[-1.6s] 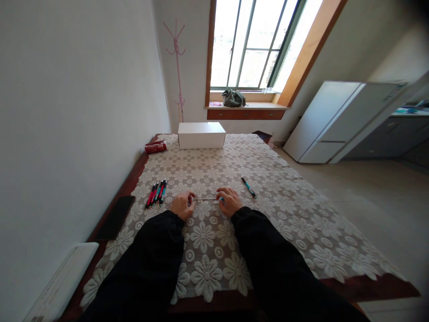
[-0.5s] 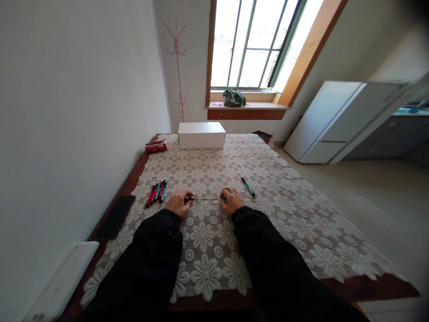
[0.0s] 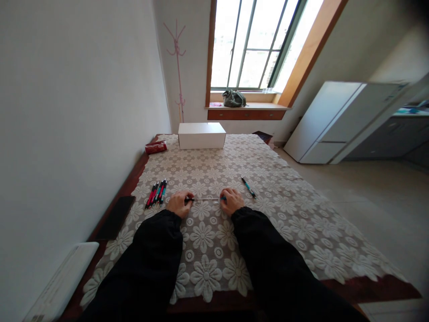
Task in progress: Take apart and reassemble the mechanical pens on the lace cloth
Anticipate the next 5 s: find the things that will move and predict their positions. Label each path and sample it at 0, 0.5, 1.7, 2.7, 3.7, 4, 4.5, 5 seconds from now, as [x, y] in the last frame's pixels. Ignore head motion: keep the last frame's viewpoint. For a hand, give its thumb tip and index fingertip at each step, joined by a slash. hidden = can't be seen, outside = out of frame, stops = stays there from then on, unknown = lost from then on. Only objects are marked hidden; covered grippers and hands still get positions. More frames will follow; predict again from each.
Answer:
teal mechanical pen (barrel): [224, 198] [224, 198] [220, 203] [219, 210] [214, 204] stops
black pen grip section: [189, 199] [189, 199] [190, 201] hidden [195, 207] stops
left hand: [191, 203]/[193, 199] [191, 203]/[193, 199] [195, 204]/[196, 198] [209, 206]/[209, 207] [207, 205]/[206, 204] stops
right hand: [223, 201]/[221, 198] [223, 201]/[220, 198] [215, 204]/[214, 203] [211, 209]/[209, 207] stops

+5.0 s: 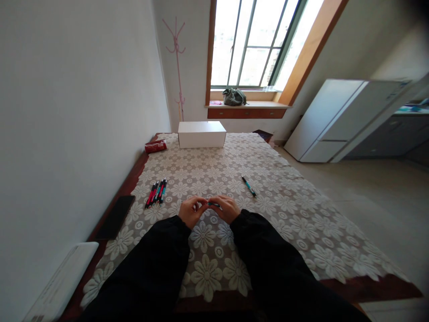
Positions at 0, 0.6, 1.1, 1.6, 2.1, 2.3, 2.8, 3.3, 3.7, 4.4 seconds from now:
teal mechanical pen (barrel): [215, 205] [216, 205] [215, 205] [216, 205] [222, 194] [225, 194] [215, 204] [216, 209] stops
black pen grip section: [196, 207] [196, 207] [196, 206] [196, 207] [189, 201] [189, 199] [193, 203] [193, 203] [192, 202] [190, 199]
left hand: [208, 207]/[207, 203] [208, 207]/[207, 204] [208, 207]/[207, 203] [208, 207]/[207, 203] [198, 198]/[199, 197] [195, 197]/[197, 194] [194, 206]/[199, 201] [198, 205]/[198, 202] [197, 202]/[197, 201] [192, 199]/[194, 198]
right hand: [210, 207]/[208, 204] [210, 207]/[208, 204] [209, 208]/[208, 205] [209, 208]/[207, 205] [225, 192]/[223, 189] [228, 189]/[224, 188] [213, 207]/[210, 205] [215, 201]/[214, 200] [217, 199]/[216, 199] [220, 198]/[218, 199]

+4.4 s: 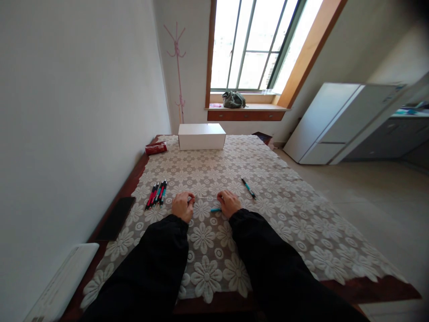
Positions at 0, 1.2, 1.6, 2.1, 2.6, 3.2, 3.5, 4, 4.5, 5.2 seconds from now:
teal mechanical pen (barrel): [217, 210] [217, 210] [217, 210] [217, 210] [217, 210] [217, 210] [217, 210] [218, 206] [219, 199] [216, 203]
right hand: [220, 199]/[217, 201] [219, 200]/[217, 202] [218, 200]/[216, 202] [218, 199]/[217, 201] [216, 200]/[215, 202] [215, 201]/[213, 202] [219, 195]/[217, 194] [215, 209]/[213, 208] [218, 200]/[216, 199] [213, 204]/[211, 203]

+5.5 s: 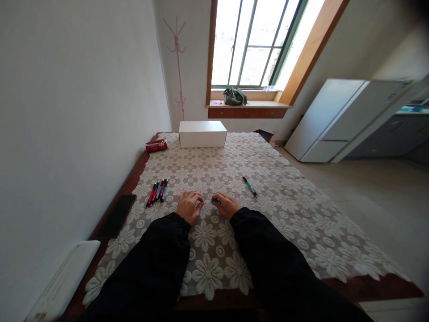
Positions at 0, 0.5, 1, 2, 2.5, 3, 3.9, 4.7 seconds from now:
left hand: [202, 204]/[203, 204] [202, 205]/[203, 205] [201, 205]/[203, 205] [201, 205]/[202, 206] [203, 205]/[203, 205] [205, 205]/[205, 204] [192, 202]/[192, 200] [198, 203]/[201, 201]

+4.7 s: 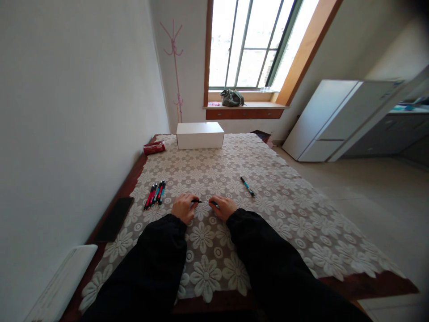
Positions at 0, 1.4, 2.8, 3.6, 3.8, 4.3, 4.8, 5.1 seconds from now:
black pen grip section: [196, 201] [201, 205] [203, 204] stops

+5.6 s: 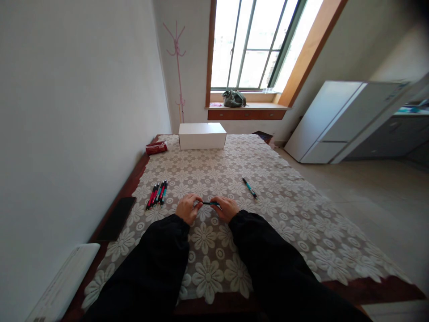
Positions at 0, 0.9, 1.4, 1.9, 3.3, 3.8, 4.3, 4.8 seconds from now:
teal mechanical pen (barrel): [213, 204] [212, 204] [212, 205] [218, 198] [246, 187] stops
black pen grip section: [206, 203] [206, 204] [205, 204] [209, 193] [243, 181] stops
teal mechanical pen with black grip: [164, 192] [164, 192] [164, 192] [164, 192] [164, 192] [167, 190] [172, 192] [182, 192]
left hand: [201, 204]/[202, 203] [200, 204]/[200, 204] [200, 201]/[199, 206] [197, 203]/[197, 194] [198, 203]/[198, 201] [169, 194]/[164, 193] [175, 195]/[172, 193] [183, 190]/[182, 186]
right hand: [212, 206]/[211, 205] [212, 206]/[210, 204] [211, 206]/[210, 205] [221, 200]/[220, 198] [247, 190]/[251, 189] [234, 189]/[236, 184] [225, 194]/[225, 195] [217, 202]/[217, 203]

